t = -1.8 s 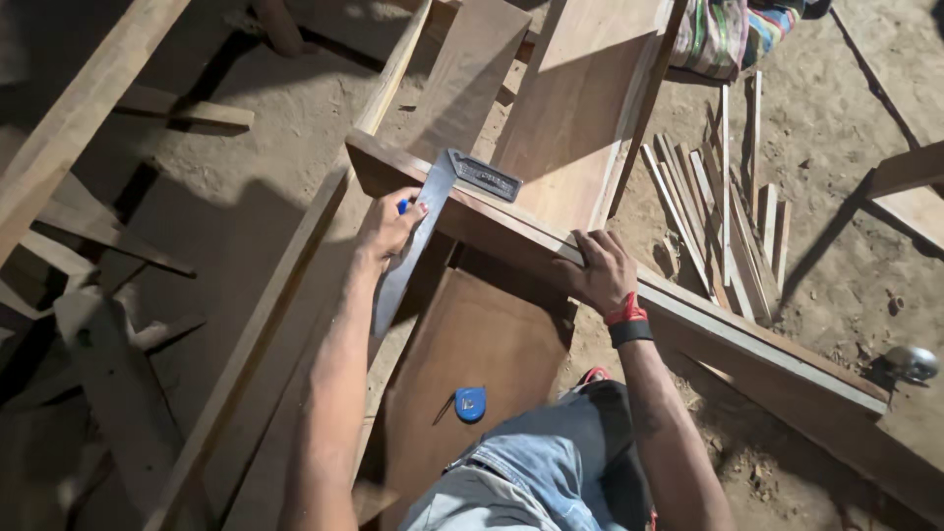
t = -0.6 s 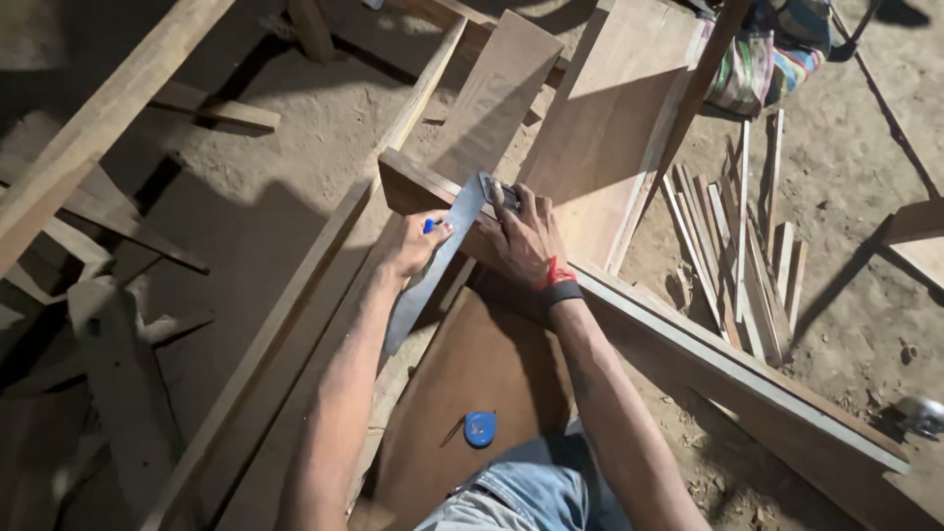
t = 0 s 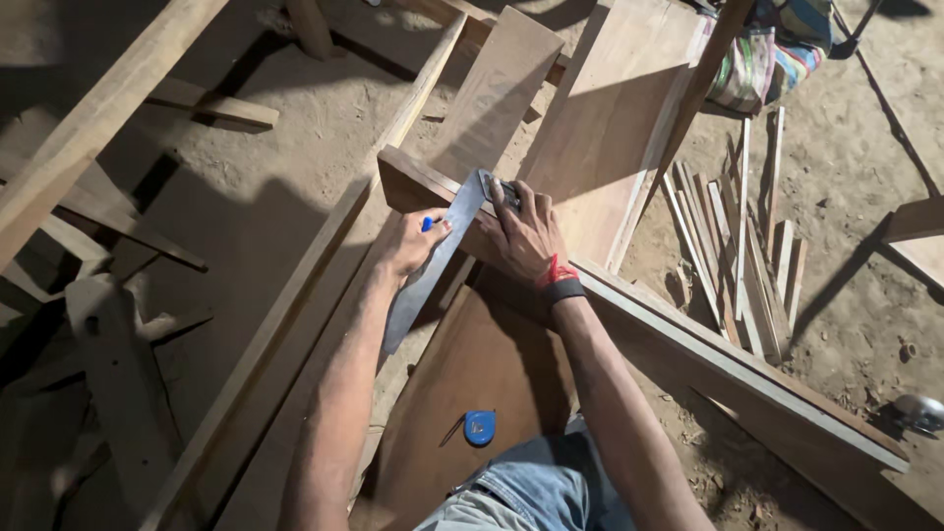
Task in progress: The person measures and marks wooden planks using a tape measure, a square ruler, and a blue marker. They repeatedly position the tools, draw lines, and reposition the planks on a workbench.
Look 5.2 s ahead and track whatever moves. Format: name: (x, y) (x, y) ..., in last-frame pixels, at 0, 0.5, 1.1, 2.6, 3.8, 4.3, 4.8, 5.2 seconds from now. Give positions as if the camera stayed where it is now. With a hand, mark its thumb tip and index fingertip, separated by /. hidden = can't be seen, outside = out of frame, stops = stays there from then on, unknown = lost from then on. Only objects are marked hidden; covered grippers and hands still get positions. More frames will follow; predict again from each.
metal try square: (454, 232) (450, 235) (450, 238) (461, 203) (421, 228) (377, 202) (374, 136) (389, 185)
blue marker pen: (428, 224) (397, 167) (410, 192) (425, 252) (397, 275) (359, 240) (354, 180) (381, 218)
tan wooden plank with pale edge: (634, 295) (637, 294) (641, 296) (614, 327) (619, 388) (595, 368) (624, 397) (585, 414)
reddish wooden plank with pale edge: (624, 317) (628, 316) (635, 316) (610, 353) (549, 489) stops
left hand: (450, 225)/(454, 217) (412, 145)/(416, 169) (448, 186)/(441, 185) (444, 271)/(437, 251) (412, 282)/(402, 274) (379, 248)/(363, 239) (376, 192)/(362, 181) (389, 219)/(380, 210)
right hand: (485, 225)/(495, 181) (487, 223)/(494, 182) (487, 225)/(493, 183) (648, 404)/(652, 373) (804, 514)/(807, 528) (796, 522)/outside outside (824, 486)/(843, 491)

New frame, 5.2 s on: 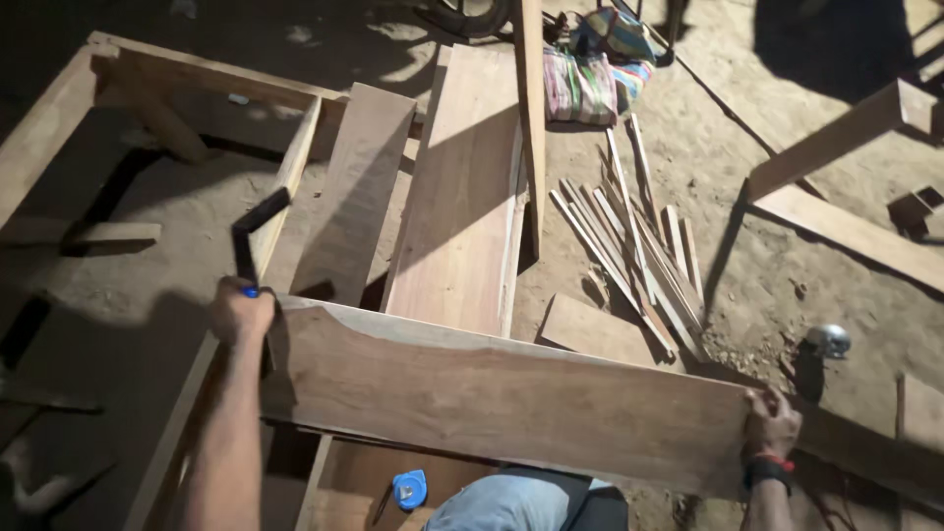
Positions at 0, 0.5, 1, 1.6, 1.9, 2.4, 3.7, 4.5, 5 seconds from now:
metal try square: (245, 258) (274, 269) (399, 359) (461, 378) (466, 369) (491, 358) (466, 365) (413, 344) (414, 343)
blue marker pen: (251, 292) (283, 302) (384, 406) (234, 451) (245, 419) (251, 407) (242, 399) (301, 361) (303, 374)
tan wooden plank with pale edge: (509, 398) (515, 397) (540, 410) (492, 420) (489, 410) (488, 425) (466, 415) (503, 357) (518, 340)
left hand: (259, 290)/(247, 284) (279, 291)/(275, 295) (388, 408)/(387, 396) (268, 436)/(250, 428) (280, 420)/(258, 403) (287, 420)/(257, 388) (278, 413)/(252, 390) (312, 348)/(308, 346) (316, 362)/(314, 361)
right hand: (750, 375)/(771, 372) (718, 378)/(750, 367) (576, 350)/(593, 315) (487, 348)/(487, 315) (496, 338)/(496, 308) (512, 336)/(508, 315) (502, 342)/(500, 319) (445, 313)/(447, 281) (453, 329)/(457, 292)

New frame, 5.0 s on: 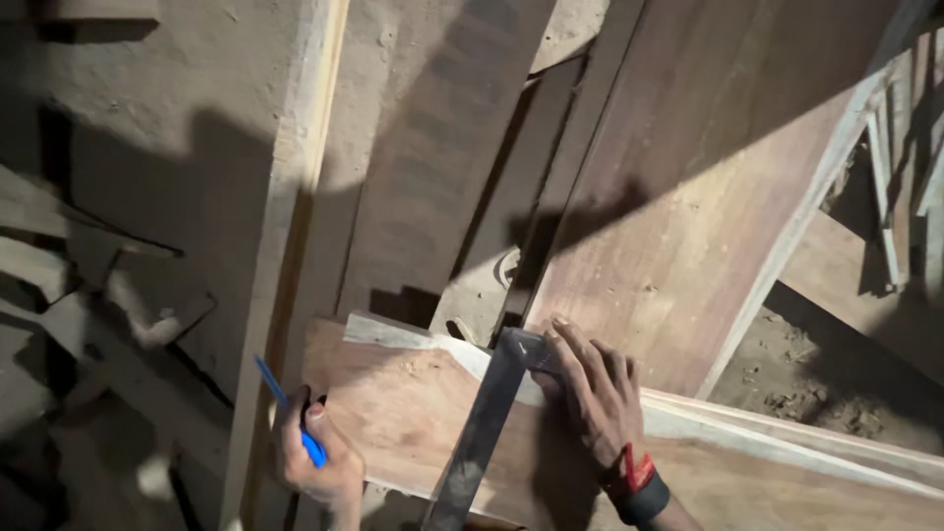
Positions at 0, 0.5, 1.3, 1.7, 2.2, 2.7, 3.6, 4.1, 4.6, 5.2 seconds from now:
metal try square: (487, 413) (488, 421) (488, 418) (484, 399) (488, 392) (488, 381) (478, 379) (479, 361) outside outside
blue marker pen: (298, 426) (319, 426) (318, 427) (304, 415) (415, 404) (452, 458) (451, 394) (375, 512) (324, 394) (221, 458)
tan wooden plank with pale edge: (671, 479) (671, 479) (671, 479) (671, 479) (671, 479) (671, 479) (671, 479) (671, 479) (694, 478) (656, 527)
left hand: (313, 403)/(305, 389) (333, 406)/(321, 391) (333, 409)/(320, 393) (322, 396)/(304, 384) (433, 394)/(430, 345) (481, 450)/(472, 413) (474, 390)/(470, 352) (389, 497)/(388, 469) (356, 388)/(318, 362) (261, 417)/(209, 411)
right hand: (542, 373)/(558, 324) (545, 378)/(560, 333) (552, 377)/(558, 330) (547, 347)/(549, 302) (539, 334)/(549, 297) (535, 323)/(543, 284) (525, 323)/(531, 282) (528, 309)/(533, 271) (935, 438)/outside (913, 433)/(902, 432)

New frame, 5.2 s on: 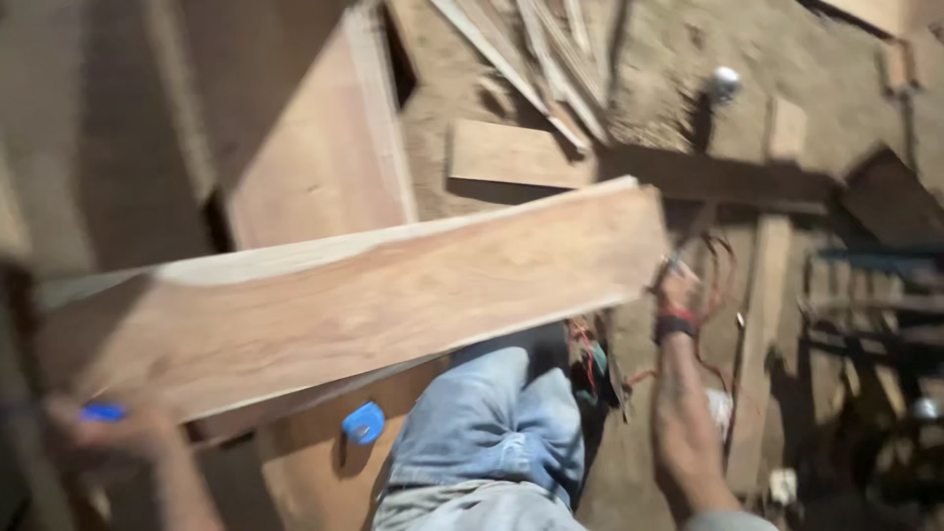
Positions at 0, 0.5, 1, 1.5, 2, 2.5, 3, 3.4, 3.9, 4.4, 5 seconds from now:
metal try square: (687, 243) (654, 220) (662, 248) (688, 293) (732, 309) (754, 252) (727, 199) (705, 156) (424, 152) (212, 280) (182, 295)
blue marker pen: (91, 413) (9, 337) (74, 439) (32, 402) (76, 349) (55, 348) (65, 369) (85, 386) (115, 339) (86, 342) (79, 348)
tan wooden plank with pale edge: (383, 302) (392, 249) (337, 150) stops
reddish wooden plank with pale edge: (325, 398) (325, 398) (421, 309) (400, 322) (450, 301) (426, 250) (357, 241) (369, 236) (393, 235) (368, 243) (353, 246)
left hand: (124, 372)/(78, 377) (34, 313)/(19, 306) (85, 407)/(76, 407) (61, 362)/(53, 358) (93, 343)/(91, 334) (120, 329)/(115, 319) (135, 350)/(126, 338) (141, 353)/(129, 340) (130, 328)/(98, 312) (122, 333)/(71, 315) (111, 334)/(55, 323)
right hand: (666, 262)/(663, 267) (648, 216)/(646, 223) (660, 257)/(666, 252) (688, 284)/(686, 286) (711, 307)/(718, 302) (695, 281)/(703, 279) (671, 205)/(676, 202) (666, 181)/(677, 174) (490, 203)/(503, 187) (263, 348)/(245, 317) (257, 368)/(229, 346)

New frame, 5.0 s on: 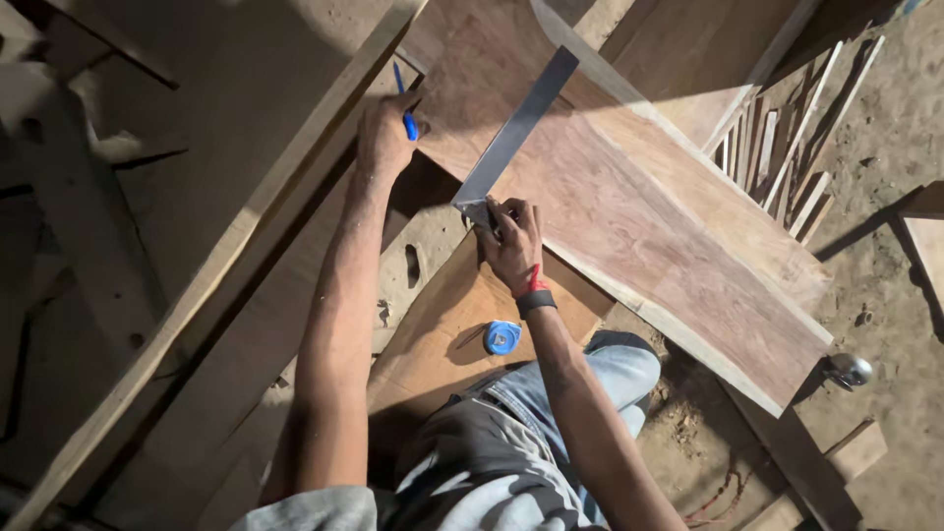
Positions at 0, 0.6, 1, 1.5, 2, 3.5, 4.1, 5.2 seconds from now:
metal try square: (504, 145) (497, 142) (483, 150) (484, 143) (472, 149) (467, 156) (465, 154) (489, 150)
blue marker pen: (407, 115) (403, 113) (356, 264) (344, 265) (379, 260) (413, 297) (413, 297) (510, 83)
left hand: (428, 126)/(420, 90) (419, 127)/(412, 91) (370, 247)/(356, 232) (351, 252)/(347, 229) (396, 246)/(380, 228) (436, 298)/(413, 281) (437, 297)/(414, 282) (522, 79)/(523, 75)
right hand: (480, 228)/(488, 198) (475, 229)/(483, 199) (468, 230)/(474, 198) (467, 229)/(472, 196) (456, 229)/(462, 195) (461, 235)/(466, 203) (456, 235)/(461, 202) (467, 231)/(472, 199)

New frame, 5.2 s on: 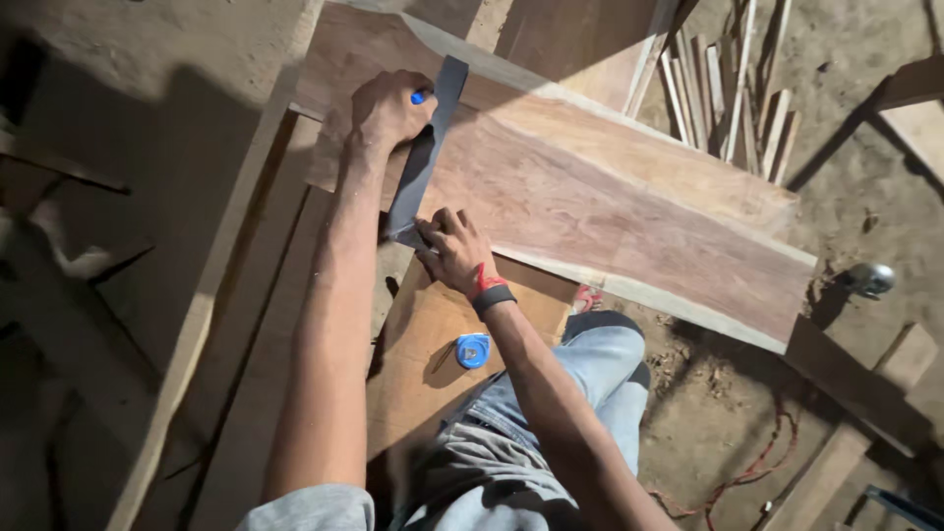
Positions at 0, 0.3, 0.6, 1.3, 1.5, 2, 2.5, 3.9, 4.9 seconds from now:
metal try square: (419, 170) (419, 160) (417, 159) (402, 134) (380, 131) (415, 144) (524, 216) (695, 163) (706, 172)
blue marker pen: (419, 97) (389, 156) (349, 191) (335, 241) (304, 247) (407, 246) (536, 286) (726, 281) (713, 266)
reddish wooden plank with pale edge: (568, 207) (568, 207) (568, 207) (568, 207) (568, 207) (568, 207) (568, 207) (605, 181) (582, 163)
left hand: (428, 90)/(430, 85) (402, 155)/(405, 147) (374, 183)/(372, 174) (356, 236)/(345, 212) (334, 235)/(331, 224) (419, 268)/(415, 248) (512, 346)/(519, 292) (616, 239)/(651, 198) (627, 232)/(661, 203)
right hand: (421, 254)/(416, 222) (418, 252)/(413, 219) (413, 249)/(411, 219) (403, 232)/(402, 207) (389, 227)/(383, 193) (450, 248)/(443, 209) (564, 269)/(553, 254) (708, 261)/(714, 242) (697, 251)/(706, 228)

